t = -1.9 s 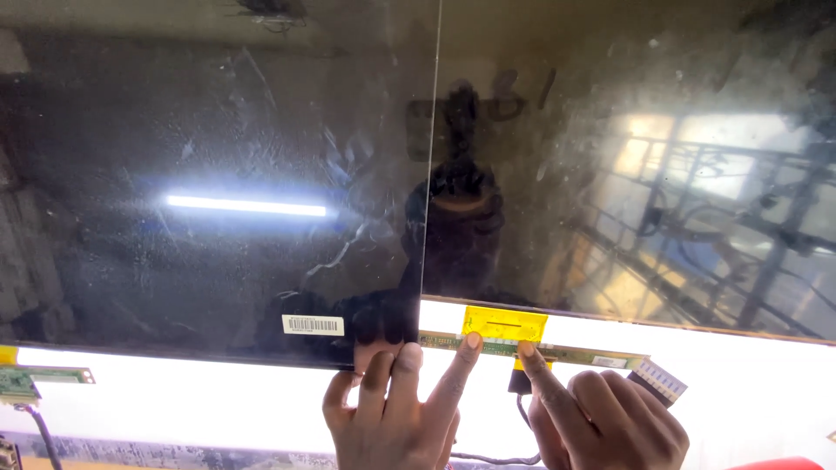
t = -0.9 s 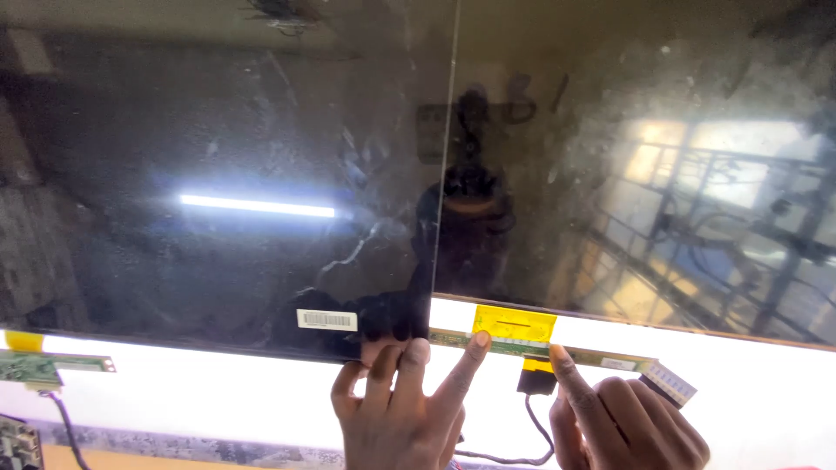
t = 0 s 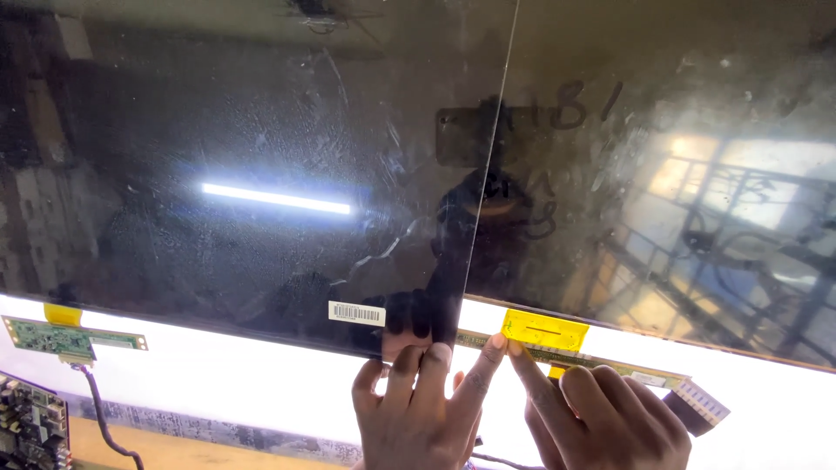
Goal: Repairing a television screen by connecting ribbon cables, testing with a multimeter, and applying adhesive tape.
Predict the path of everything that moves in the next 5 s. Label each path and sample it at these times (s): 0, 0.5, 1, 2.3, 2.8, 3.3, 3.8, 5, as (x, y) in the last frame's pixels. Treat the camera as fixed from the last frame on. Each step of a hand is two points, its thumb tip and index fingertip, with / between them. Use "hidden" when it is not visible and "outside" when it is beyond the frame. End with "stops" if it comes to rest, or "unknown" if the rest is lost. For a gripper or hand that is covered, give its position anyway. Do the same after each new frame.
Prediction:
black ribbon cable with yellow-taped connector: (512, 462) (512, 462) (512, 462) (512, 462) (512, 462) (512, 462) outside outside
left hand: (469, 361)/(494, 334) (462, 363)/(490, 332) (452, 365)/(493, 332) (441, 386)/(509, 366) (499, 454)/(493, 441) (38, 467)/(33, 435) (190, 432)/(232, 404) (422, 434)/(447, 463)
right hand: (554, 366)/(513, 332) (572, 373)/(543, 349) (614, 384)/(574, 354) (621, 368)/(635, 369) unknown

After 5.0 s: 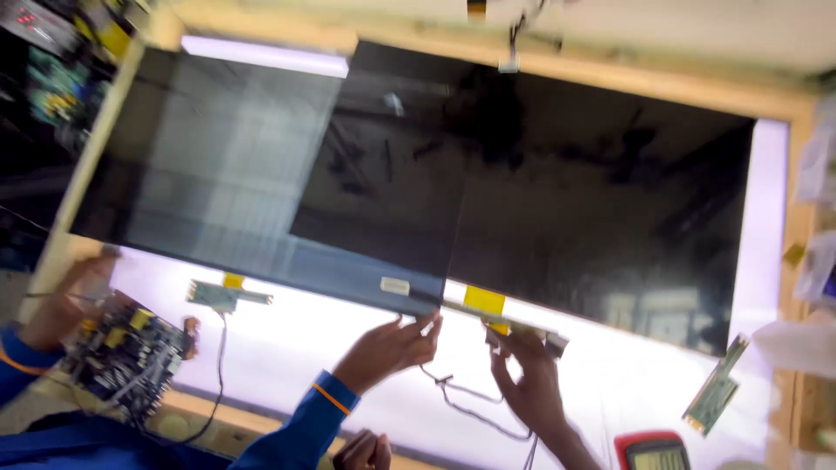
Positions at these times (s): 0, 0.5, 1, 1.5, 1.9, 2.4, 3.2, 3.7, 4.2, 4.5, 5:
black ribbon cable with yellow-taped connector: (483, 411) (483, 411) (483, 411) (483, 411) (483, 411) (503, 401) (495, 394) (497, 392) (496, 408) (493, 392) (493, 392)
left hand: (418, 335)/(430, 338) (396, 391)/(391, 410) (401, 420)/(389, 443) (398, 447)/outside (423, 442)/outside (486, 403)/(483, 411) (481, 359)/(478, 373) (484, 367)/(483, 373) (448, 425)/(452, 440) (366, 452)/outside (268, 384)/(280, 399)

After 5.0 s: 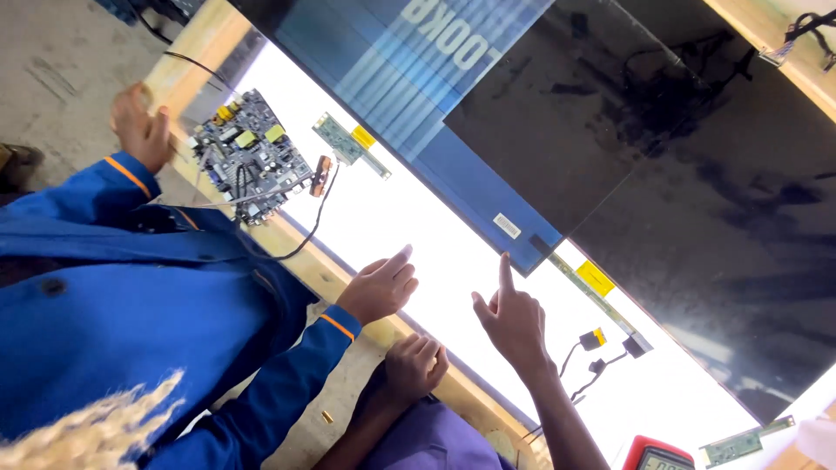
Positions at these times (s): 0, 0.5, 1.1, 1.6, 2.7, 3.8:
red digital multimeter: (660, 458) (660, 458) (660, 458) (660, 458) (660, 458) outside
left hand: (395, 261)/(398, 278) (405, 257)/(416, 248) (443, 344)/(432, 356) (443, 348)/(434, 359) (459, 351)/(450, 364) outside
right hand: (476, 299)/(501, 263) (482, 277)/(505, 241) (460, 332)/(467, 300) (463, 329)/(461, 311) (534, 426)/(528, 409) outside

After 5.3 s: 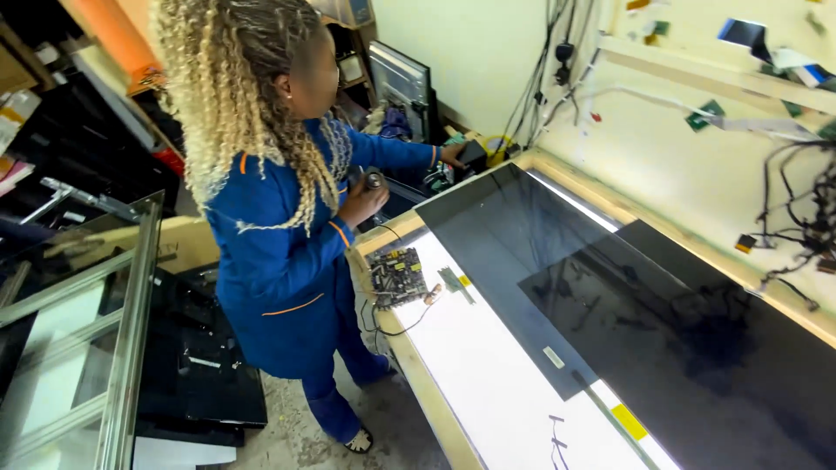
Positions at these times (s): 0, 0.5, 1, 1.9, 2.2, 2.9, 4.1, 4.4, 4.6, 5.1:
small tube with blue and orange cap: hidden hidden outside (504, 408) (516, 417) (509, 401) (551, 450) (553, 462) outside outside
thin metal needle: hidden hidden hidden hidden hidden hidden (484, 399) (458, 367) hidden hidden

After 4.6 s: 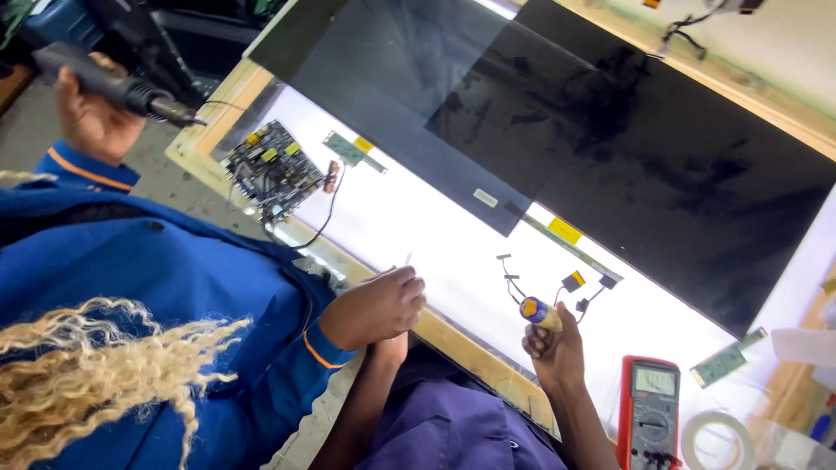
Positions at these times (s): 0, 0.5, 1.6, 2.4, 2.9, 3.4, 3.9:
small tube with blue and orange cap: (542, 315) (554, 322) (778, 405) (776, 365) (776, 365) hidden hidden
left hand: (401, 289)/(395, 307) (429, 283)/(432, 286) (554, 282)/(568, 272) (545, 260)/(568, 231) (546, 262)/(568, 231) (542, 256)/(561, 226) (538, 250)/(554, 215)
right hand: (557, 303)/(544, 323) (572, 314)/(551, 327) (745, 393)/(799, 405) (609, 265)/(607, 252) (586, 249)/(582, 238) (584, 247)/(581, 239) (572, 248)/(573, 230)

